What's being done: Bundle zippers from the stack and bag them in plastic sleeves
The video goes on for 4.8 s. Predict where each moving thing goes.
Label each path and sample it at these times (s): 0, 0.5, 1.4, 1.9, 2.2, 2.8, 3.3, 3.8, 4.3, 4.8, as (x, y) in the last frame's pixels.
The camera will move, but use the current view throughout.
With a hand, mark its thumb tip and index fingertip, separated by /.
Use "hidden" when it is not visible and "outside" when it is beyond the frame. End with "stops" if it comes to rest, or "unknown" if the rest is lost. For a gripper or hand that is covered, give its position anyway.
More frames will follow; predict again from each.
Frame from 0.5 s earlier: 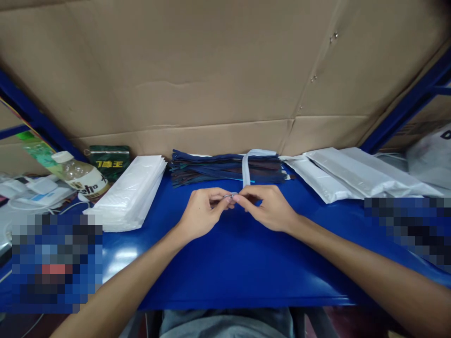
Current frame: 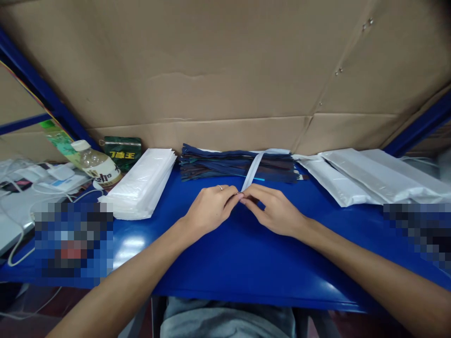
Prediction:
light grey zipper: (256, 162) (239, 176) (206, 177) (246, 192) (246, 199) stops
dark navy zipper: hidden hidden hidden hidden hidden hidden (235, 151) (245, 168) (241, 169) (241, 162)
left hand: (240, 196)/(237, 202) (187, 174)/(183, 181) (241, 206)/(240, 208) (188, 192)/(182, 194) (188, 191)/(177, 195) (186, 148)/(177, 151) (188, 145)/(185, 147) (248, 189)/(246, 195) (247, 199)/(238, 203) (182, 160)/(174, 166)
right hand: (245, 202)/(244, 205) (295, 177)/(297, 179) (252, 207)/(248, 206) (304, 195)/(290, 188) (309, 190)/(307, 182) (255, 213)/(238, 191) (253, 208)/(242, 183) (249, 198)/(246, 199) (250, 204)/(253, 211) (304, 171)/(303, 176)

